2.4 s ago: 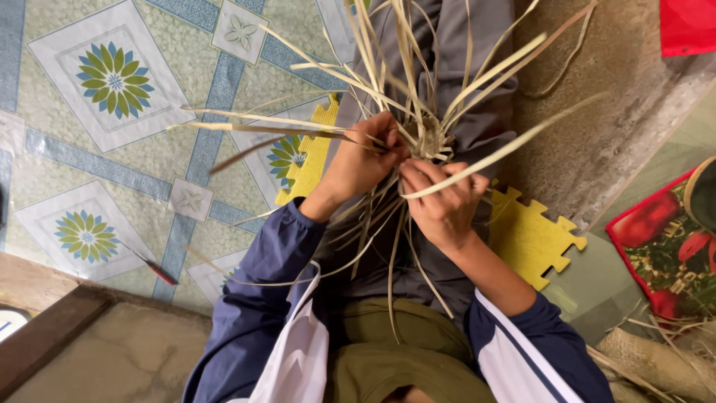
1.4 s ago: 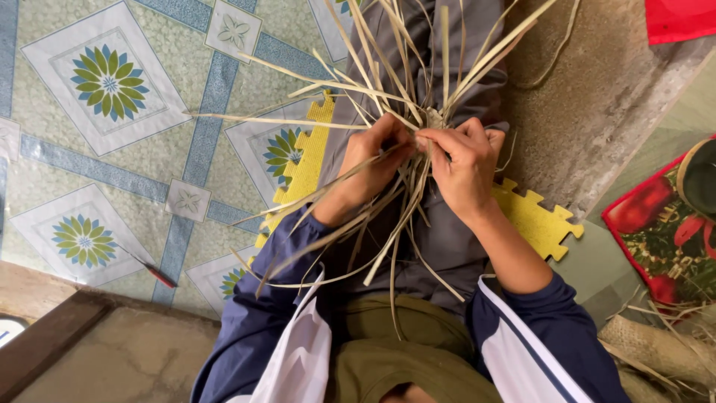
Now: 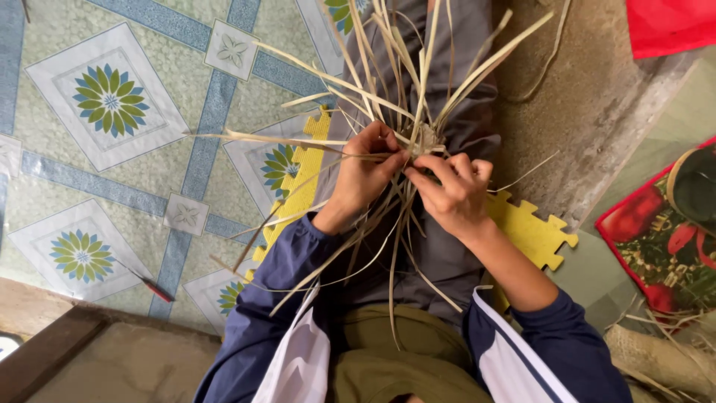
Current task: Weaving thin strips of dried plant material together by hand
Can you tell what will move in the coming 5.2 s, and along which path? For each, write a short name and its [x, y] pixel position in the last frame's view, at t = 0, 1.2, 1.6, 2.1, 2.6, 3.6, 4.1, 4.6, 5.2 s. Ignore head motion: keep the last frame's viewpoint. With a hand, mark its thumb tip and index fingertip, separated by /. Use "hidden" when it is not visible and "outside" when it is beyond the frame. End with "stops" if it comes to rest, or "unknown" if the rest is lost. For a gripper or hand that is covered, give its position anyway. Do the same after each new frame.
small partly woven basket with long loose straw strips: [420, 143] [422, 144] [429, 147] [422, 144] [425, 148] [423, 153] [421, 160] [421, 154] [412, 152]
left hand: [409, 154]/[397, 146] [416, 161]/[409, 144] [421, 171]/[420, 145] [425, 163]/[407, 144] [418, 165]/[416, 154] [419, 166]/[417, 169] [422, 178]/[416, 177] [419, 166]/[414, 169] [404, 169]/[402, 160]
right hand: [419, 172]/[408, 173] [423, 156]/[418, 155] [444, 101]/[442, 118] [413, 177]/[416, 172] [442, 154]/[440, 141] [429, 183]/[425, 181] [413, 116]/[417, 116] [429, 172]/[423, 166] [413, 165]/[418, 162]

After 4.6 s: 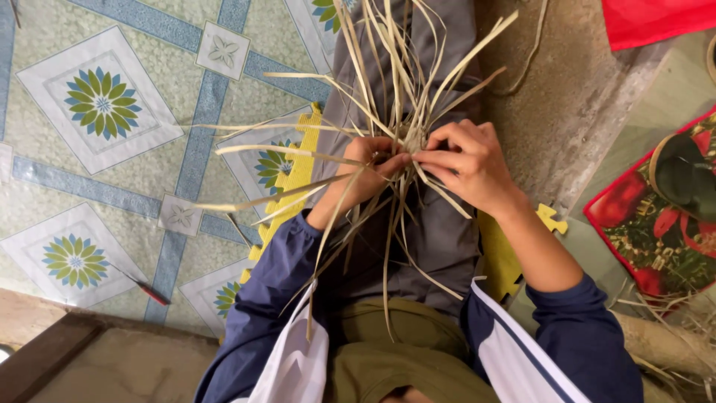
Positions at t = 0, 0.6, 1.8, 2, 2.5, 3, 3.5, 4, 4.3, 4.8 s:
left hand: [410, 157]/[406, 161] [395, 160]/[393, 152] [395, 147]/[396, 151] [395, 146]/[394, 148] [399, 146]/[401, 149] [402, 154]/[401, 154] [403, 155]/[403, 155] [401, 157]/[403, 158] [405, 157]/[403, 160] [411, 159]/[409, 159]
right hand: [420, 162]/[414, 156] [404, 156]/[409, 154] [396, 157]/[398, 158] [395, 162]/[398, 166] [397, 165]/[397, 168] [395, 145]/[404, 146] [410, 142]/[414, 136] [397, 172]/[403, 176] [422, 174]/[409, 165] [410, 141]/[420, 137]

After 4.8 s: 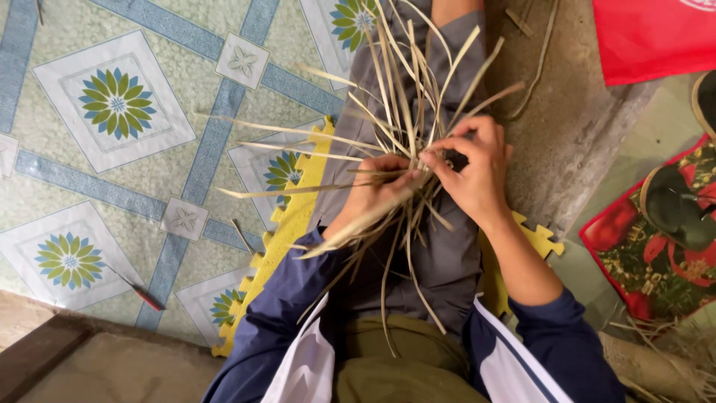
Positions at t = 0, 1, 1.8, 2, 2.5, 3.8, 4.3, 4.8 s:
left hand: [423, 174]/[420, 174] [418, 171]/[413, 179] [417, 175]/[410, 181] [418, 173]/[410, 178] [423, 172]/[406, 172] [427, 180]/[425, 176] [419, 175]/[414, 176] [407, 173]/[402, 176]
right hand: [424, 156]/[434, 153] [420, 189]/[422, 191] [425, 183]/[427, 172] [425, 185]/[427, 179] [428, 175]/[420, 172] [427, 177]/[429, 177] [420, 168]/[424, 170] [414, 180]/[422, 177]

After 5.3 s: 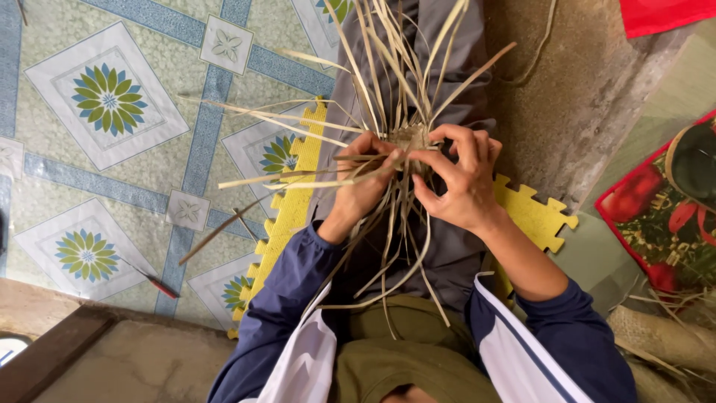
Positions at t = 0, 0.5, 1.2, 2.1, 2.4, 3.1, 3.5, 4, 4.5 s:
small partly woven basket with long loose straw strips: [407, 141] [410, 146] [414, 154] [414, 157] [409, 156] [409, 157] [412, 148] [439, 145] [442, 144]
left hand: [399, 149]/[392, 154] [415, 163]/[407, 156] [414, 162]/[413, 159] [422, 188]/[418, 182] [413, 188]/[396, 164] [379, 184]/[377, 182] [392, 162]/[379, 155] [449, 206]/[441, 195] [421, 156]/[421, 147]
right hand: [416, 172]/[412, 156] [411, 149]/[419, 151] [412, 186]/[407, 190] [414, 167]/[422, 165] [411, 177]/[423, 155] [406, 188]/[418, 178] [416, 169]/[426, 164] [462, 138]/[467, 132] [461, 142]/[466, 134]

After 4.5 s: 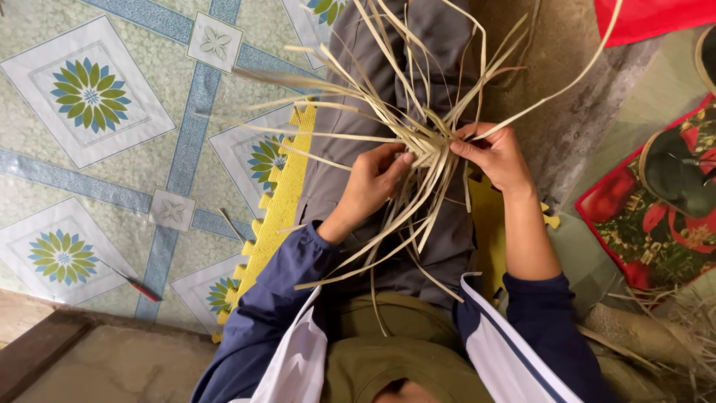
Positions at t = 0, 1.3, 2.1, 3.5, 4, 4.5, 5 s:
small partly woven basket with long loose straw strips: [431, 146] [447, 133] [421, 140] [360, 156] [330, 163] [295, 139] [334, 136]
left hand: [411, 156]/[411, 148] [434, 175]/[440, 144] [423, 192]/[412, 167] [349, 158]/[342, 160] [352, 141]/[345, 138] [294, 95]/[294, 97] [330, 90]/[328, 96]
right hand: [449, 144]/[454, 136] [469, 132]/[469, 118] [445, 135]/[448, 125] [359, 183]/[370, 161] [343, 205]/[338, 199] [376, 202]/[367, 179] [354, 195]/[347, 154]

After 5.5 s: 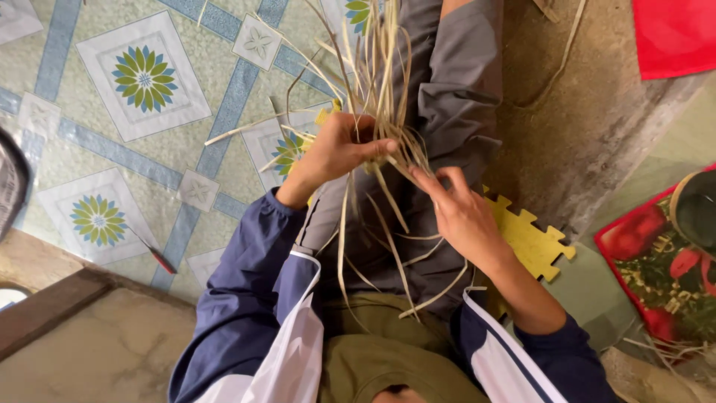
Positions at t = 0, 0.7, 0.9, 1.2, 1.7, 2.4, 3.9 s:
small partly woven basket with long loose straw strips: [380, 143] [416, 108] [427, 108] [404, 146] [394, 149] [380, 152] [376, 145]
left hand: [396, 150]/[380, 149] [446, 89]/[433, 99] [459, 103]/[418, 104] [416, 162]/[380, 154] [390, 165]/[382, 153] [338, 171]/[331, 177] [363, 153]/[356, 151]
right hand: [438, 200]/[413, 170] [513, 170]/[510, 142] [507, 202]/[509, 183] [425, 295]/[435, 251] [408, 174]/[411, 168] [394, 174]/[402, 168] [382, 140]/[386, 138]

